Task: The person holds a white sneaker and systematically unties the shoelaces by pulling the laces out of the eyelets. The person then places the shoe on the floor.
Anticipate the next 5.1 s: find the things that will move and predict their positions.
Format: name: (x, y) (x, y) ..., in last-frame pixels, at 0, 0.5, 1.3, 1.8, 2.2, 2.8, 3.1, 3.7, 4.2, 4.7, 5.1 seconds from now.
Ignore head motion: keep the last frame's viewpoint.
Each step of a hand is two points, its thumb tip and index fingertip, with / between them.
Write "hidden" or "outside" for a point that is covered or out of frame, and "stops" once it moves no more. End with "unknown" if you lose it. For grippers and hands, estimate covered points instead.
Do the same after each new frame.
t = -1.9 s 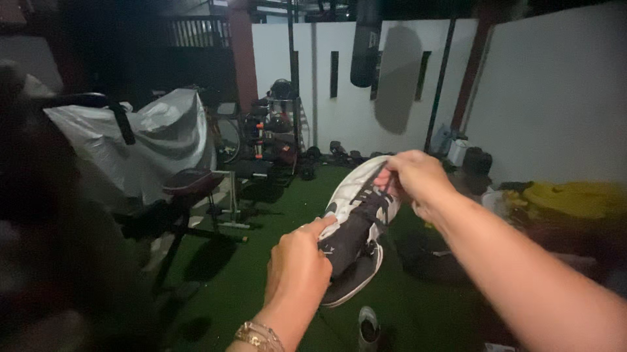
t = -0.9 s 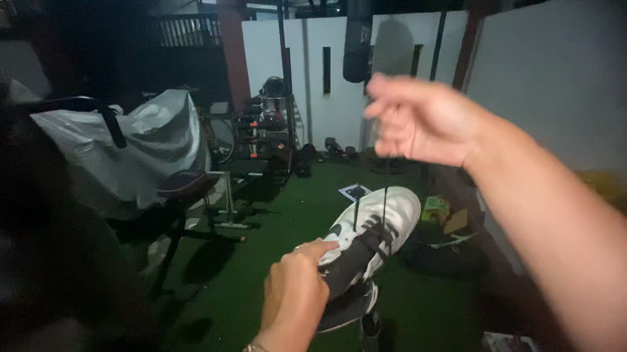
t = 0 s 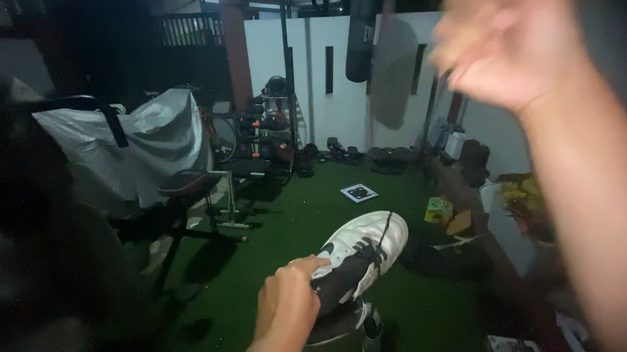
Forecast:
white and black sneaker: (353, 272) (335, 279) (349, 210) (349, 201) (354, 213) (373, 249) (359, 250) (359, 258) (357, 264) (348, 266) (341, 263)
black shoelace: (377, 240) (337, 252) (357, 184) (359, 177) (364, 182) (370, 202) (358, 211) (357, 217) (359, 228) (352, 218) (339, 221)
left hand: (304, 289)/(326, 260) (301, 268)/(315, 244) (308, 245)/(317, 207) (313, 235)/(317, 196) (317, 245)/(329, 204) (369, 256)/(352, 225) (361, 249)/(311, 209) (342, 258)/(334, 189) (327, 251)/(340, 203) (320, 260)/(331, 213) (308, 254)/(320, 209)
right hand: (428, 12)/(396, 39) (332, 222)/(333, 224) (368, 189)/(375, 183) (369, 178)/(374, 172) (368, 177)/(377, 184) (376, 183)/(381, 196) (362, 194)/(368, 202) (352, 178)/(357, 179) (358, 189)/(360, 189) (360, 166)/(369, 188) (365, 185)/(350, 193)

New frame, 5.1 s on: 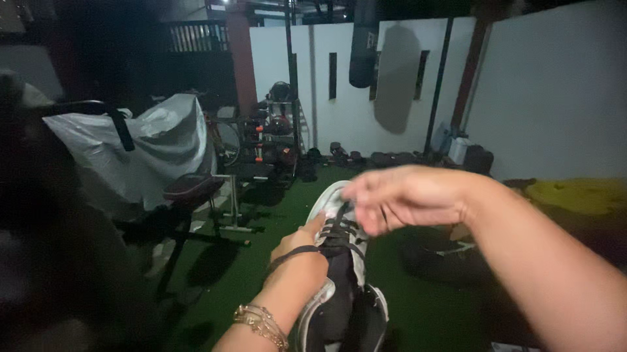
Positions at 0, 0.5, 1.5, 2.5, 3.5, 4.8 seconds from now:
white and black sneaker: (342, 268) (346, 273) (342, 270) (331, 278) (343, 271) (350, 284)
black shoelace: (341, 225) (349, 225) (343, 240) (347, 240) (346, 223) (348, 249)
left hand: (310, 258)/(322, 214) (315, 262)/(331, 221) (311, 264)/(322, 226) (299, 266)/(307, 230) (305, 248)/(318, 211) (316, 260)/(328, 227)
right hand: (366, 190)/(352, 198) (362, 152)/(367, 147) (376, 160)/(394, 162) (423, 146)/(428, 159) (385, 205)/(390, 197) (349, 253)/(351, 239)

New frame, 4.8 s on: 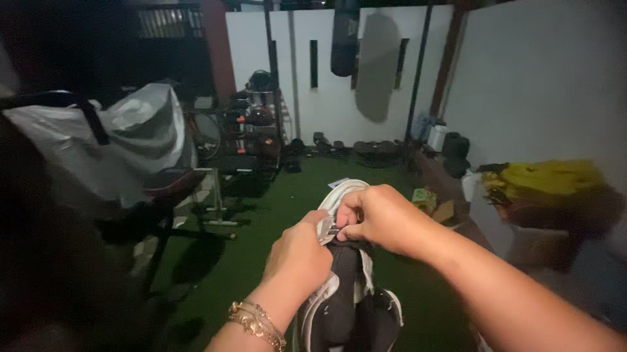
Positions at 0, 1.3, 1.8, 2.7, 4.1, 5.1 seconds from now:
white and black sneaker: (347, 269) (381, 257) (395, 257) (388, 256) (445, 261) (441, 253)
black shoelace: (343, 235) (377, 222) (396, 209) (389, 217) (493, 222) (478, 224)
left hand: (312, 248)/(321, 214) (345, 235)/(353, 203) (364, 237)/(371, 206) (357, 241)/(366, 218) (415, 257)/(426, 230) (411, 233)/(414, 212)
right hand: (344, 238)/(346, 225) (391, 222)/(387, 214) (400, 193)/(418, 196) (402, 169)/(402, 182) (552, 104)/(546, 131) (573, 106)/(539, 128)

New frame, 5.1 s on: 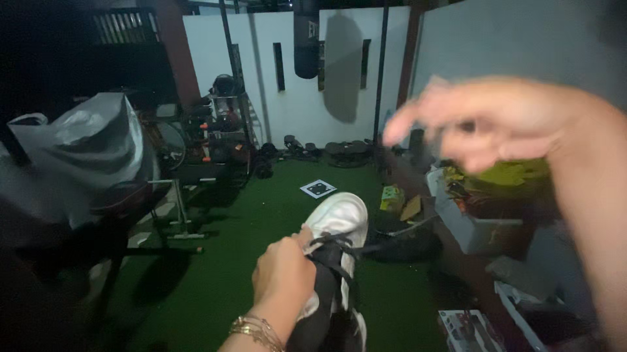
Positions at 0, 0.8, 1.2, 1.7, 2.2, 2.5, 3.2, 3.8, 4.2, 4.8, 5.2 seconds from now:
white and black sneaker: (333, 274) (340, 282) (316, 281) (298, 264) (294, 265) (294, 260) (285, 270) (283, 267) (288, 268) (278, 268) (269, 267)
black shoelace: (343, 247) (344, 231) (321, 247) (293, 217) (278, 226) (286, 214) (288, 223) (288, 213) (296, 221) (292, 222) (289, 224)
left hand: (299, 254)/(311, 229) (305, 260)/(309, 255) (277, 264)/(289, 252) (254, 242)/(266, 220) (255, 234)/(260, 213) (250, 235)/(258, 212) (243, 245)/(254, 217) (244, 237)/(255, 213) (248, 233)/(259, 221) (237, 235)/(239, 249) (231, 233)/(233, 246)
right hand: (424, 115)/(404, 139) (349, 156)/(357, 153) (366, 187)/(372, 190) (311, 230)/(320, 223) (279, 216)/(293, 236) (297, 223)/(309, 212) (299, 219)/(305, 226) (300, 197)/(303, 199) (296, 206)/(313, 214) (301, 183)/(306, 204) (309, 187)/(321, 212)

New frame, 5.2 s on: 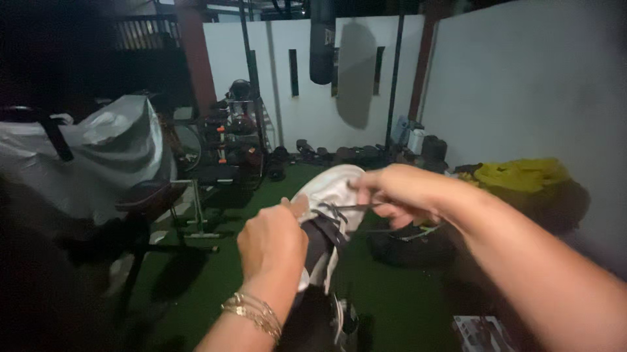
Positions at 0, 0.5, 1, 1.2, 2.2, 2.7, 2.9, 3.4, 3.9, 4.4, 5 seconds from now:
white and black sneaker: (321, 250) (326, 257) (321, 254) (306, 255) (303, 254) (299, 263) (295, 264) (304, 258) (307, 251) (271, 271) (311, 262)
black shoelace: (341, 211) (340, 214) (344, 207) (332, 209) (320, 193) (301, 212) (303, 230) (311, 221) (317, 212) (309, 246) (318, 228)
left hand: (289, 218)/(288, 231) (293, 229)/(298, 226) (284, 237)/(284, 238) (277, 232)/(282, 222) (272, 232)/(279, 223) (267, 237)/(271, 222) (268, 239)/(268, 225) (270, 231)/(275, 211) (278, 219)/(283, 206) (242, 247)/(250, 229) (282, 229)/(292, 212)
right hand: (359, 179)/(370, 200) (367, 150)/(371, 165) (379, 129)/(382, 150) (390, 149)/(398, 164) (401, 49)/(377, 64) (354, 136)/(344, 124) (343, 209)/(357, 201) (335, 227)/(337, 223) (345, 211)/(355, 207) (519, 132)/(523, 139) (321, 227)/(322, 216)

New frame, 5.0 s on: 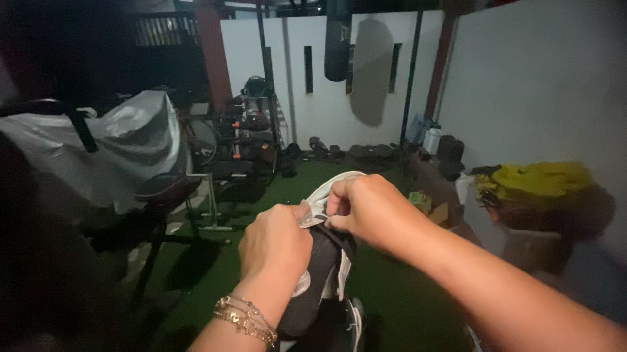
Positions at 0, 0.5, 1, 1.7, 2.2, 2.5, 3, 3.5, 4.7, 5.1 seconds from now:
white and black sneaker: (323, 259) (334, 264) (338, 263) (337, 271) (335, 267) (336, 269) (340, 270) (341, 266) (344, 263) (346, 258)
black shoelace: (331, 226) (343, 241) (340, 234) (337, 230) (341, 227) (340, 239) (351, 241) (350, 235) (357, 223) (354, 234)
left hand: (296, 225)/(306, 209) (304, 234)/(304, 238) (321, 220)/(312, 236) (304, 234)/(304, 244) (305, 232)/(300, 244) (305, 234)/(302, 243) (311, 240)/(311, 244) (307, 240)/(312, 240) (304, 244)/(319, 231) (307, 237)/(323, 223)
right hand: (334, 225)/(335, 214) (345, 229)/(349, 217) (337, 221)/(340, 206) (332, 223)/(333, 214) (358, 194)/(355, 186) (343, 226)/(338, 217) (360, 198)/(358, 169) (376, 155)/(380, 155) (447, 110)/(455, 115) (356, 201)/(353, 179)

